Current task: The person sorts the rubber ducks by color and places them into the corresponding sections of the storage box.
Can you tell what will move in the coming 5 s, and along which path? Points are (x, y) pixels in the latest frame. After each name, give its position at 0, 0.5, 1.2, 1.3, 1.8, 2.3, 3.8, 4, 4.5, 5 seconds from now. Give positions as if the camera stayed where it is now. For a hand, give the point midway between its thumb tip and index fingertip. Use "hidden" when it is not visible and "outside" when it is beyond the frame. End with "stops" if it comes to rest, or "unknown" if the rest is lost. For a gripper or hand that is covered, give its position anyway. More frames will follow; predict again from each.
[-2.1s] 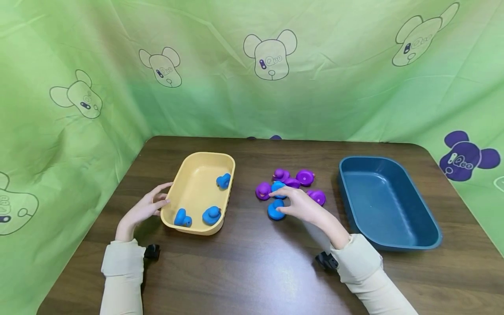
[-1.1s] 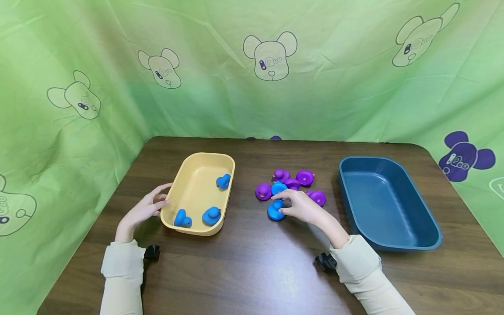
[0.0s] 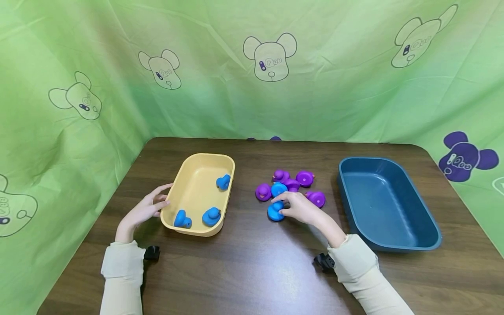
blue rubber duck: (276, 211) (275, 210) (266, 205) (263, 204) (256, 201) (249, 198) (221, 194) (219, 194) (217, 195) (218, 201)
right hand: (288, 206) (287, 205) (278, 200) (276, 199) (268, 195) (260, 193) (233, 190) stops

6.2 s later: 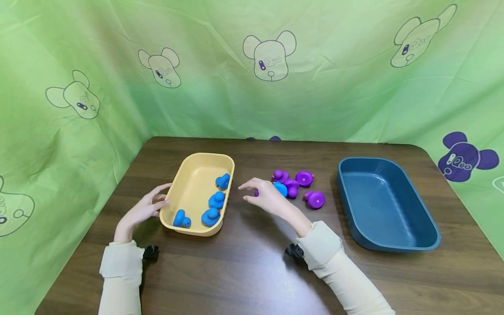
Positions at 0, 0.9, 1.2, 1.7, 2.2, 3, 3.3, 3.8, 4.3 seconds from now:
blue rubber duck: (280, 189) (280, 189) (280, 189) (280, 189) (279, 190) (279, 191) (279, 194) (279, 199) (279, 200)
right hand: (254, 193) (276, 193) (282, 191) (288, 189) (290, 189) (290, 188) (290, 190) (290, 195) (291, 197)

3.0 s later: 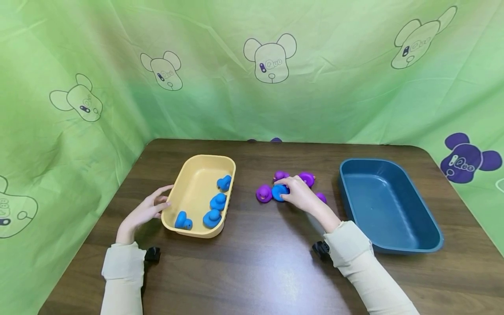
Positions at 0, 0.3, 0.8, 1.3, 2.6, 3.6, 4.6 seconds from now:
blue rubber duck: (280, 192) (279, 195) (280, 200) (279, 201) (269, 193) (245, 191) (221, 196)
right hand: (291, 189) (291, 192) (291, 196) (292, 199) (280, 192) (255, 189) (232, 196)

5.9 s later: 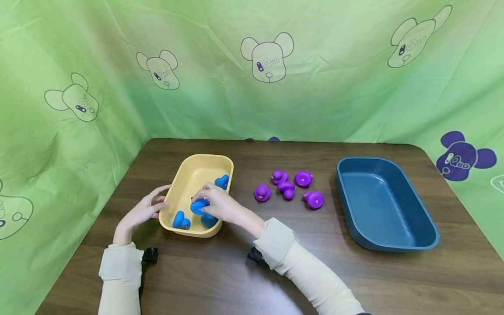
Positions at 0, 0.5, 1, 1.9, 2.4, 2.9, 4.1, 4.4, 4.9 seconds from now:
left hand: (183, 194) (182, 195) (183, 195) (183, 195) (181, 183) (200, 179) (282, 184) (281, 185) (279, 187)
right hand: (210, 204) (208, 204) (212, 203) (243, 199) (279, 195) (326, 189) (408, 196) (418, 197) (427, 201)

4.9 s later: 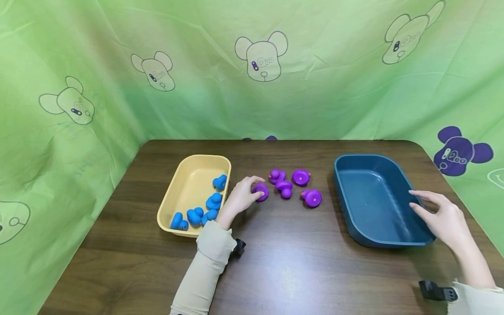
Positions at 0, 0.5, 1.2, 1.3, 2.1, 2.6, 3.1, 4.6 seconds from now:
purple rubber duck: (261, 192) (261, 192) (261, 192) (261, 192) (263, 191) (270, 185) (289, 182) (353, 200)
left hand: (277, 187) (277, 188) (278, 190) (278, 190) (280, 190) (287, 186) (307, 184) (370, 205)

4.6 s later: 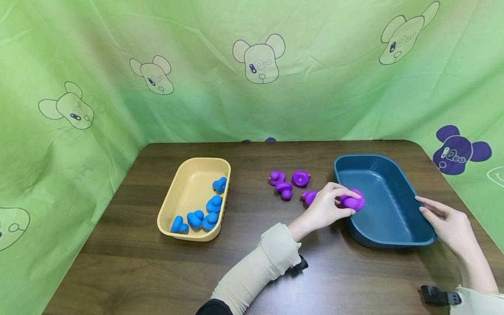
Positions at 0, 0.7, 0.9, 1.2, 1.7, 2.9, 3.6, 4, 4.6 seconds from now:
purple rubber duck: (353, 200) (365, 207) (366, 209) (370, 226) stops
left hand: (370, 205) (381, 212) (383, 213) (382, 212) (366, 204) (334, 194) (331, 196) stops

